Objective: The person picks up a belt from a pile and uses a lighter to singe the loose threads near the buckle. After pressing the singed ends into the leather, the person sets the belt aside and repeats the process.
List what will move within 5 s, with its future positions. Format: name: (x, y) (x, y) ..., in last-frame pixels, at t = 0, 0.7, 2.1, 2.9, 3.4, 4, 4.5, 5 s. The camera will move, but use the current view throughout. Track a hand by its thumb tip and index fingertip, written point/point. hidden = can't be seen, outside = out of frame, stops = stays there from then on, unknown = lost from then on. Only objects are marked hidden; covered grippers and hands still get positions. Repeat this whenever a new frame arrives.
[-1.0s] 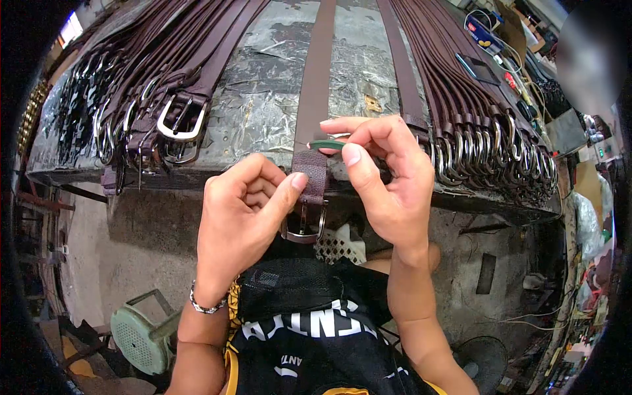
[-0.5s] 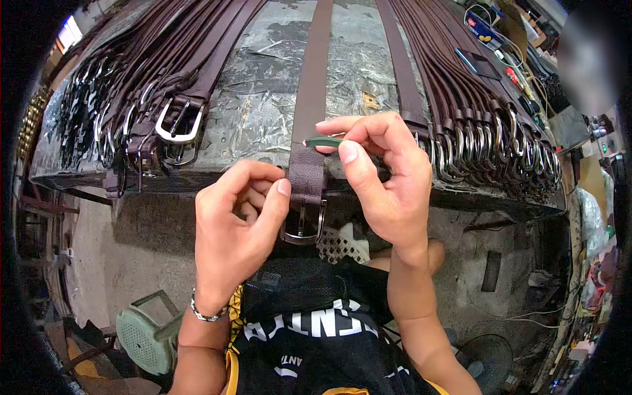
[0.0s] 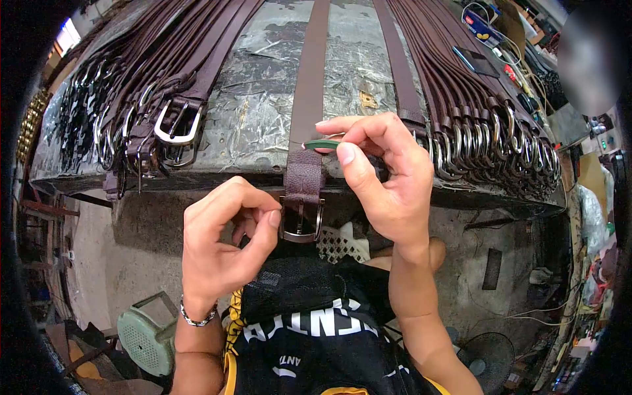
green thread-burning lighter: (324, 145) (407, 198) (303, 166) (356, 128) (362, 129) (388, 112) (384, 117) (370, 141)
left hand: (273, 211)/(274, 204) (284, 179)/(270, 182) (298, 188)/(274, 181) (269, 168)/(276, 145) (289, 142)/(290, 135) (322, 128)/(313, 133) (128, 198)/(143, 182) (323, 183)/(328, 164)
right hand: (342, 149)/(346, 141) (422, 184)/(426, 179) (319, 168)/(325, 159) (372, 137)/(374, 126) (377, 138)/(379, 128) (402, 126)/(400, 121) (395, 133)/(395, 126) (380, 149)/(384, 133)

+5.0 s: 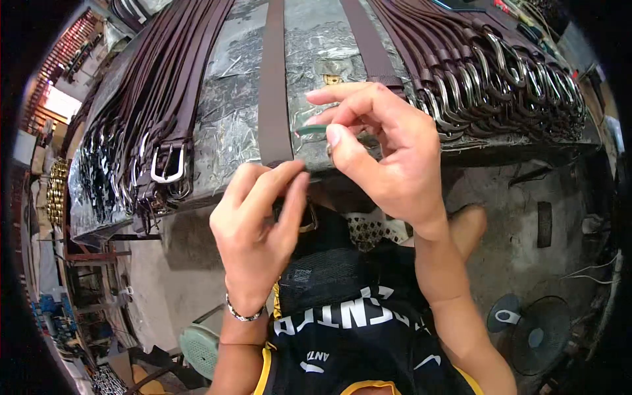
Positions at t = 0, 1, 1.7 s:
green thread-burning lighter: (317, 129) hidden (307, 155)
left hand: (296, 183)/(291, 164) (279, 188)/(273, 190) (241, 208)/(227, 214)

